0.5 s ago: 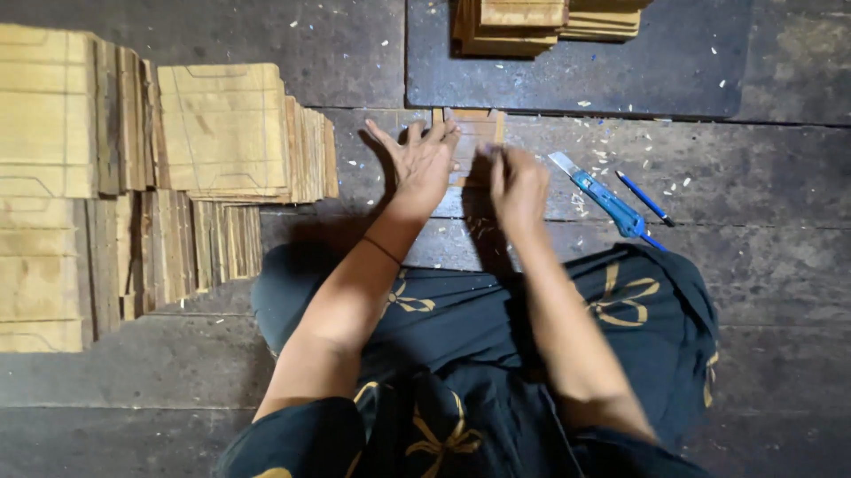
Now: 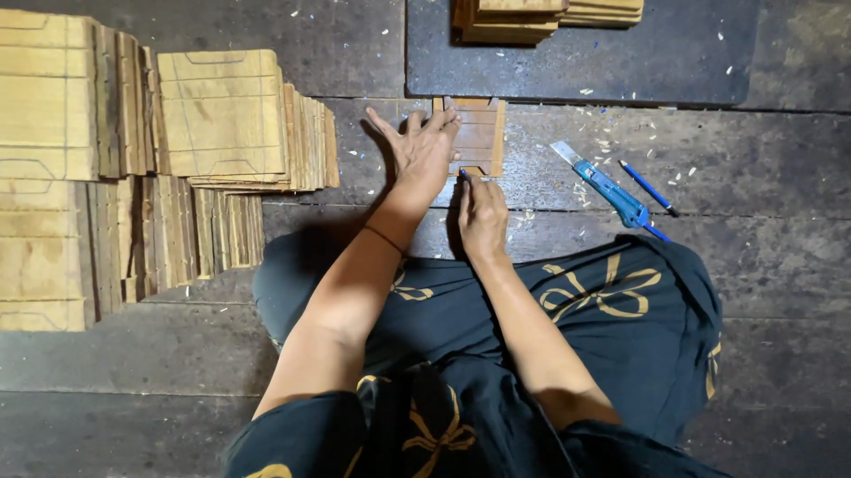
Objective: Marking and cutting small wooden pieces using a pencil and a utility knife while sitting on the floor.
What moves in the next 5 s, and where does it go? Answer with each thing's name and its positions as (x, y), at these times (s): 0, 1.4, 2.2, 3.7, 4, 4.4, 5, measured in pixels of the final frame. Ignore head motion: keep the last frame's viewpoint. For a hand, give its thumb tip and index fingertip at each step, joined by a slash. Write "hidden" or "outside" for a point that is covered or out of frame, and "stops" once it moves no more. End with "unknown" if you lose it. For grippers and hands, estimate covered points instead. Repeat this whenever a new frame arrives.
dark brown lined template plate: (469, 137) (470, 137) (534, 178) (535, 174) stops
thin orange-tan wooden piece: (473, 138) (473, 138) (469, 137) (212, 113) stops
left hand: (448, 153)/(458, 130) (450, 152)/(461, 125) (480, 150)/(447, 105) (290, 78)/(274, 61) stops
right hand: (470, 184)/(465, 179) (487, 200)/(487, 187) (507, 198)/(565, 176) (508, 190)/(569, 173) stops

